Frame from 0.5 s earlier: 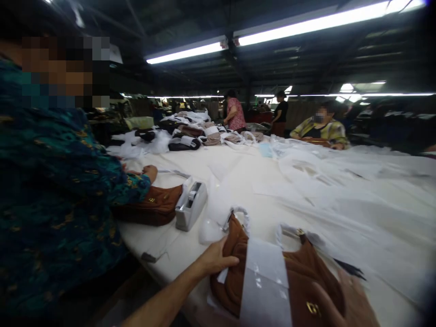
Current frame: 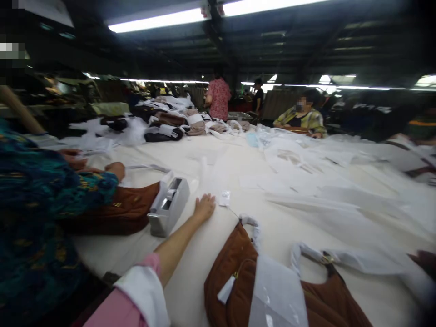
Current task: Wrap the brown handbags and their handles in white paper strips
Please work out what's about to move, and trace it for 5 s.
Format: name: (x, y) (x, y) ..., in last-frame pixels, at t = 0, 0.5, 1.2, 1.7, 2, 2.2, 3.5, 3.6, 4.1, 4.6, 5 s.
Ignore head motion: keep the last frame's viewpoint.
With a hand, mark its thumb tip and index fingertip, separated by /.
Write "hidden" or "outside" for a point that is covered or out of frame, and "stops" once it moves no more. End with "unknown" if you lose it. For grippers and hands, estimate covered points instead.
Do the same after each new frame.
brown handbag: (279, 292) (231, 280) (230, 234) (226, 232) (225, 230) (224, 230) (223, 228) (224, 228) (222, 226) (223, 224) (221, 222)
long white paper strip: (368, 263) (368, 263) outside outside hidden outside hidden hidden outside outside outside
small white paper piece: hidden hidden hidden hidden (295, 294) (287, 288) (292, 289) (291, 288) (275, 296) (267, 290) (266, 289)
left hand: (216, 205)/(217, 198) outside/(271, 301) (203, 248)/(223, 262) outside/(282, 323) outside/(268, 320) outside (292, 310)/(291, 295) (289, 305)/(290, 295) (272, 302)/(273, 291) (272, 305)/(274, 294) (263, 300)/(263, 293)

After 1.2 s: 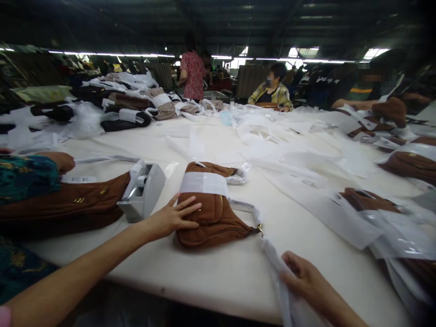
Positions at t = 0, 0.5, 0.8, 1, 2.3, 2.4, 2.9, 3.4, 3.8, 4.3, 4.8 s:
brown handbag: (208, 207) (204, 206) (202, 205) (202, 205) (200, 203) (200, 202) (199, 201) (199, 200) (198, 198) stops
long white paper strip: (286, 286) (243, 320) outside outside (237, 295) (228, 298) (203, 313) (193, 302) (204, 307) (207, 312) (208, 306)
small white paper piece: hidden hidden (253, 234) (247, 232) (247, 230) (245, 229) (234, 239) (227, 236) stops
left hand: (178, 222)/(199, 228) (248, 267)/(247, 258) (243, 277)/(237, 259) (236, 273)/(228, 270) (250, 245)/(251, 236) (247, 242)/(250, 236) (237, 245)/(239, 238) (235, 246)/(239, 239) (231, 247)/(232, 241) stops
right hand: (286, 272)/(288, 277) (247, 309)/(245, 289) (257, 239)/(252, 241) (246, 239)/(243, 237) (256, 237)/(256, 237) (254, 237)/(255, 237) (242, 243)/(246, 244) (240, 239)/(240, 235) (238, 245)/(239, 243) stops

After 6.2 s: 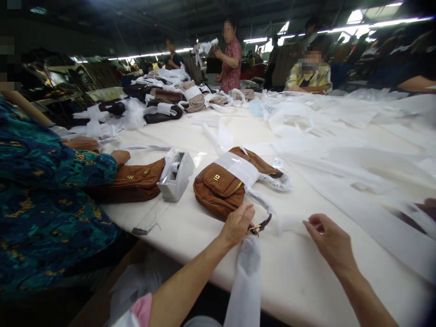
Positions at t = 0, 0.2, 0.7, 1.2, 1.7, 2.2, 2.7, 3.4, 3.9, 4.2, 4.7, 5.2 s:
brown handbag: (228, 183) (228, 183) (228, 184) (227, 183) (228, 183) (228, 181) (232, 168) (225, 175) (225, 179) (225, 180) (229, 183) (231, 182)
long white paper strip: (246, 282) (246, 282) (246, 282) (227, 286) (239, 278) (239, 272) (272, 225) (273, 221) (284, 217) (282, 221) (248, 231) (237, 230)
small white paper piece: (292, 223) (326, 220) (331, 221) stops
left hand: (253, 210)/(255, 207) (246, 203)/(253, 206) (243, 215)/(238, 209) (244, 234)/(255, 223) (256, 222)/(262, 214) (255, 218)/(261, 220) (273, 175)/(271, 165) (268, 189)/(270, 182) (273, 194)/(270, 189) (271, 195)/(272, 197) (255, 187)/(272, 197) (268, 205)/(274, 200)
right hand: (304, 222)/(307, 218) (335, 219)/(344, 206) (263, 217)/(259, 215) (260, 219)/(256, 216) (258, 210)/(257, 213) (259, 207)/(257, 210) (275, 171)/(271, 169) (275, 190)/(267, 194) (286, 190)/(277, 199) (286, 196)/(276, 203) (269, 211)/(269, 207) (263, 215)/(262, 211)

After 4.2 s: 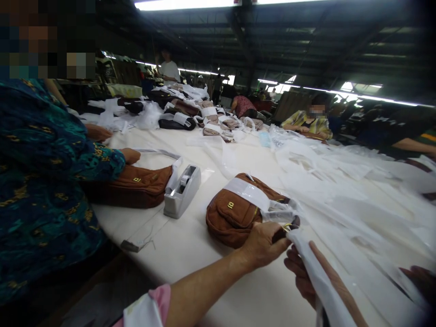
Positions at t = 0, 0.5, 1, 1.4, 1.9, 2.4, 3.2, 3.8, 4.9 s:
brown handbag: (242, 209) (245, 213) (249, 214) (257, 228) (258, 230) (253, 230) (248, 229) (255, 225) (251, 224)
long white paper strip: (322, 282) (277, 282) (268, 280) (321, 309) (324, 316) (313, 322) (293, 319) (322, 307) (301, 309)
small white paper piece: (343, 279) (343, 279) (343, 279) (343, 279) (343, 279) (343, 279) (343, 279) (343, 279) (318, 288)
left hand: (293, 239)/(292, 241) (275, 226)/(291, 241) (288, 250)/(293, 244) (308, 267)/(310, 265) (307, 269)/(310, 264) (311, 283)/(314, 278) (292, 277)/(290, 251) (299, 266)/(297, 245) (292, 258)/(285, 238)
right hand: (308, 243)/(295, 249) (287, 256)/(284, 251) (280, 260)/(275, 253) (311, 231)/(301, 238) (316, 261)/(310, 251) (323, 250)/(303, 249) (307, 269)/(304, 266) (310, 249)/(297, 249) (311, 290)/(322, 300)

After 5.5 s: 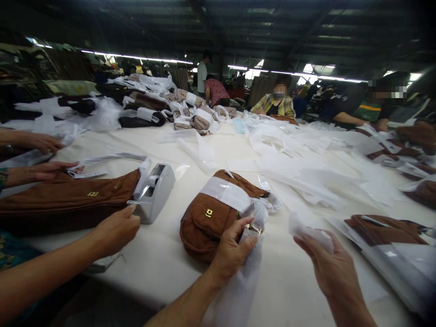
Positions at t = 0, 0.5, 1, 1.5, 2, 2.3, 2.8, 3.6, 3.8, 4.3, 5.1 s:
long white paper strip: (242, 286) (242, 281) (237, 281) (236, 283) (234, 292) (231, 300) (243, 294) (222, 285) (214, 280) (215, 287) (210, 281)
small white paper piece: (308, 234) (270, 237) (275, 236) (274, 238) (278, 245) (276, 258) (276, 243) (276, 249) (269, 248) (264, 249) (245, 229)
left hand: (255, 238)/(253, 221) (260, 241)/(258, 221) (264, 244)/(243, 214) (263, 241)/(259, 229) (267, 244)/(262, 241) (273, 252)/(269, 248) (268, 241)/(264, 235) (266, 248)/(264, 241) (259, 245)/(259, 238) (260, 251)/(261, 244) (252, 237)/(254, 231)
right hand: (299, 234)/(303, 232) (271, 228)/(262, 220) (267, 232)/(265, 219) (265, 232)/(263, 224) (279, 256)/(286, 238) (284, 268)/(275, 257) (262, 268)/(260, 275) (244, 255)/(240, 246) (261, 267)/(259, 263) (282, 259)/(269, 257) (264, 248)/(251, 244)

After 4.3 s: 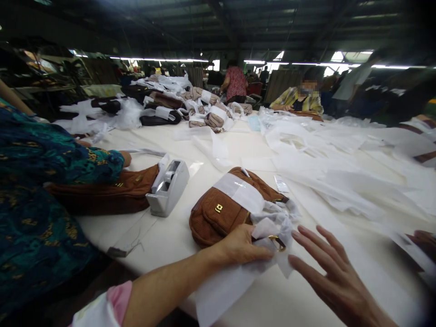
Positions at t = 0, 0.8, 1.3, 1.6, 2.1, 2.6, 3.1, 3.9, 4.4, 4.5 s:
long white paper strip: (228, 286) (223, 279) (228, 286) (226, 294) (225, 293) (219, 290) (214, 289) (245, 250) (236, 268) (238, 269)
small white paper piece: (283, 254) (262, 231) (265, 232) (269, 236) (267, 233) (258, 232) (257, 235) (246, 221) (251, 222) (250, 222)
left hand: (279, 256)/(279, 248) (270, 240)/(271, 234) (270, 242)/(264, 248) (272, 251)/(272, 253) (271, 246)/(271, 250) (266, 245)/(265, 251) (262, 249)/(259, 255) (256, 229)/(256, 235) (252, 226)/(252, 235) (252, 226)/(252, 235)
right hand: (303, 268)/(289, 264) (282, 252)/(268, 247) (274, 244)/(272, 242) (271, 246)/(272, 232) (289, 236)/(279, 229) (272, 240)/(270, 241) (265, 236)/(265, 235) (251, 221)/(257, 228) (264, 228)/(260, 226) (260, 228)/(258, 225)

